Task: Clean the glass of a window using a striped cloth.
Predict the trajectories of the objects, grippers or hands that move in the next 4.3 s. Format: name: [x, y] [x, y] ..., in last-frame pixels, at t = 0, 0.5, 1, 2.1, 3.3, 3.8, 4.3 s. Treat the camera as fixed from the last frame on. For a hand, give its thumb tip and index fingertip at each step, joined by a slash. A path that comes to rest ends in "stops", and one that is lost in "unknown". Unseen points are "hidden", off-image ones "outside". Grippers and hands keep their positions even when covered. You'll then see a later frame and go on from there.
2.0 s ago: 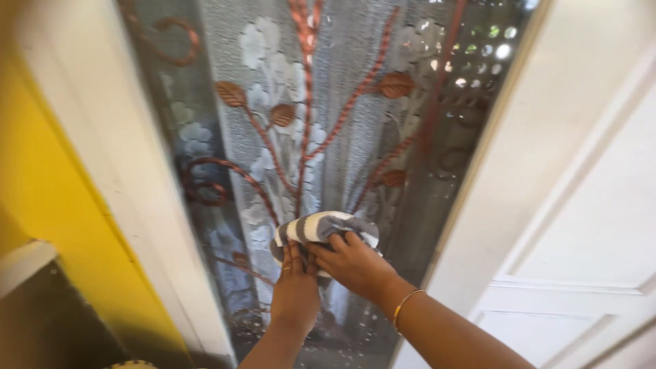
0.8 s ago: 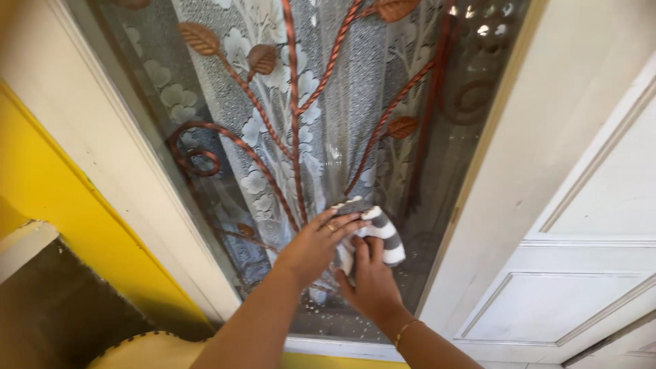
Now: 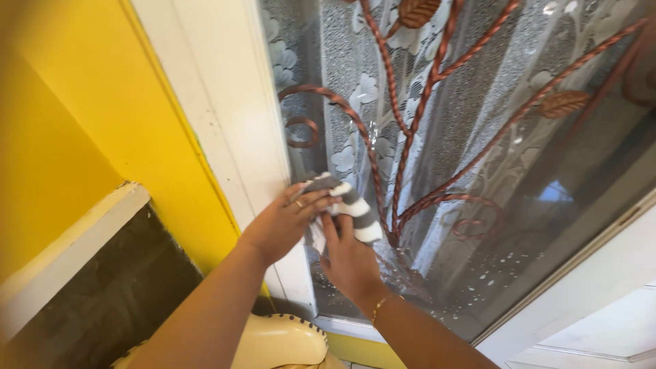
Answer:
gray and white striped cloth: [340, 207] [326, 201] [424, 244] [530, 294] [345, 241] [362, 258] [457, 298]
left hand: [302, 223]/[323, 200] [307, 233]/[311, 205] [416, 291]/[400, 268] [482, 313]/[480, 304] [315, 275]/[314, 250] [346, 299]/[349, 277] [451, 351]/[453, 336]
right hand: [324, 258]/[326, 212] [341, 237]/[331, 218] [438, 281]/[428, 268] [490, 333]/[514, 294] [354, 275]/[341, 259] [376, 300]/[347, 278] [473, 335]/[451, 313]

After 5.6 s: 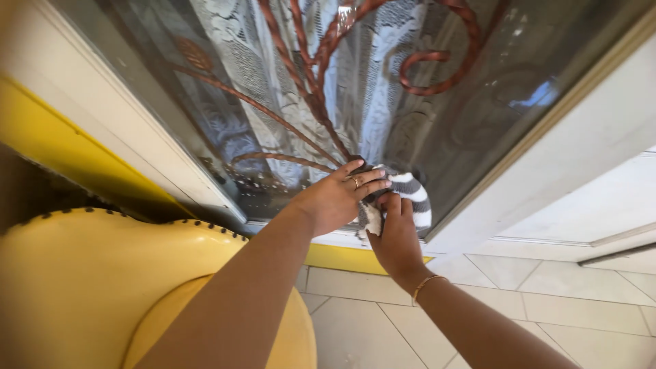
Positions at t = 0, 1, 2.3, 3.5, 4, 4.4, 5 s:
gray and white striped cloth: [396, 200] [231, 184] [404, 209] [386, 217] [293, 220] [240, 207] [227, 205]
left hand: [340, 209]/[342, 203] [188, 208]/[189, 193] [369, 243]/[369, 234] [352, 217]/[364, 200] [251, 217]/[256, 207] [174, 221]/[175, 203] [171, 242]/[168, 227]
right hand: [368, 231]/[381, 200] [228, 218]/[217, 191] [423, 242]/[400, 226] [348, 243]/[366, 214] [261, 249]/[259, 218] [205, 241]/[191, 223] [235, 239]/[207, 222]

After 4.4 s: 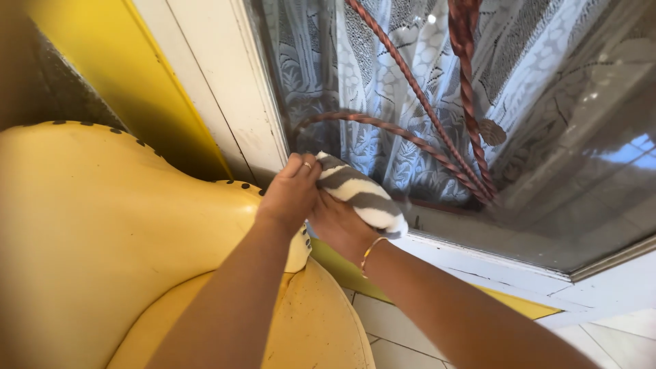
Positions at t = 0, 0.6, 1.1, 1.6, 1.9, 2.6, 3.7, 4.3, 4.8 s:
gray and white striped cloth: [357, 195] [340, 191] [329, 162] outside hidden hidden hidden hidden hidden
left hand: [301, 195]/[301, 181] [295, 214]/[291, 201] [292, 211]/[297, 176] outside unknown
right hand: [320, 219]/[309, 201] [337, 225]/[312, 204] [340, 193]/[326, 176] outside unknown

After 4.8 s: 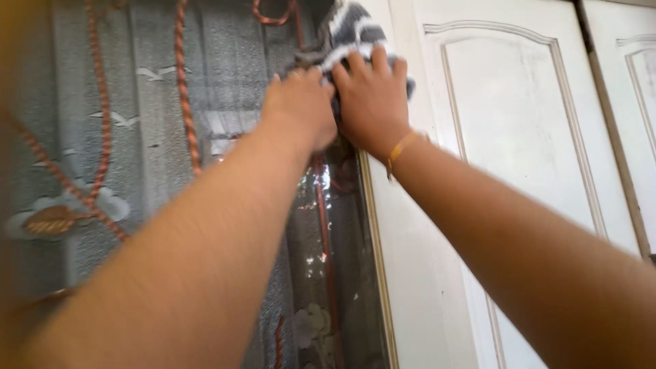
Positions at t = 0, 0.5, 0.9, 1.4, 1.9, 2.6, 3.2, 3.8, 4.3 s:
gray and white striped cloth: [354, 59] [362, 164] [364, 254] [381, 114] [514, 82] outside outside outside hidden
left hand: [322, 125]/[326, 101] [337, 236]/[336, 206] [337, 362]/[331, 305] [261, 252]/[278, 141] [354, 207]/[430, 24] [642, 218]/[542, 175] outside outside unknown
right hand: [346, 108]/[341, 81] [364, 211]/[355, 175] [380, 311]/[355, 266] [394, 192]/[342, 112] [543, 162]/[482, 68] outside unknown

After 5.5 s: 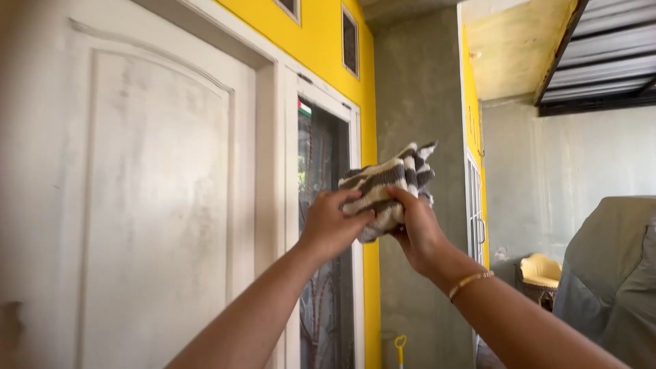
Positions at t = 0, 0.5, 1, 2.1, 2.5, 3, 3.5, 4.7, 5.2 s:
gray and white striped cloth: [387, 192] [382, 187] [373, 178] [232, 114] [173, 100] [85, 62] outside outside outside
left hand: [373, 215]/[358, 196] [387, 232]/[359, 185] [355, 213]/[349, 186] [171, 166]/[172, 118] [37, 171]/[34, 115] [29, 107]/[10, 77] outside outside outside
right hand: [394, 187]/[382, 191] [386, 175]/[363, 186] [364, 179]/[361, 178] [220, 144]/[237, 120] [159, 135]/[178, 119] [76, 108]/[104, 91] [14, 113]/outside outside outside

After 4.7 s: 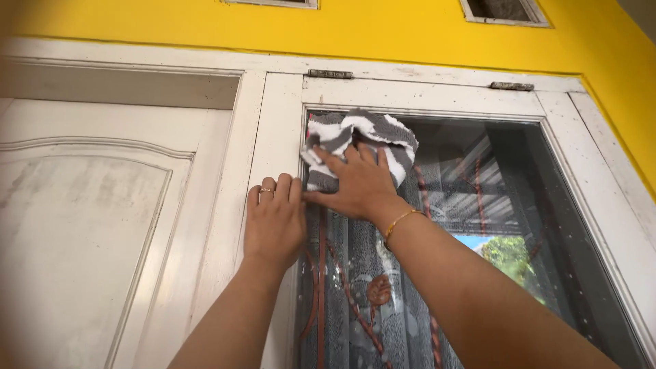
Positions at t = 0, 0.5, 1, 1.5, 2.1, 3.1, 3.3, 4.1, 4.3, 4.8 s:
gray and white striped cloth: [359, 152] [436, 128] [541, 133] [461, 153] [354, 162] [581, 211] [565, 211] [306, 226] [302, 223] [544, 237]
left hand: [300, 204]/[294, 184] [289, 205]/[281, 179] [293, 200]/[285, 181] [294, 204]/[294, 175] [299, 210]/[295, 169] [570, 246]/[559, 220] [535, 251]/[531, 219] [287, 285]/[279, 258] [295, 282]/[283, 252] [539, 280]/[523, 244]
right hand: [317, 191]/[317, 148] [418, 164]/[414, 145] [520, 171]/[514, 146] [423, 191]/[426, 157] [362, 218]/[347, 196] [563, 280]/[565, 239] [520, 274]/[533, 236] [291, 310]/[297, 281] [309, 310]/[307, 280] [561, 324]/[537, 283]

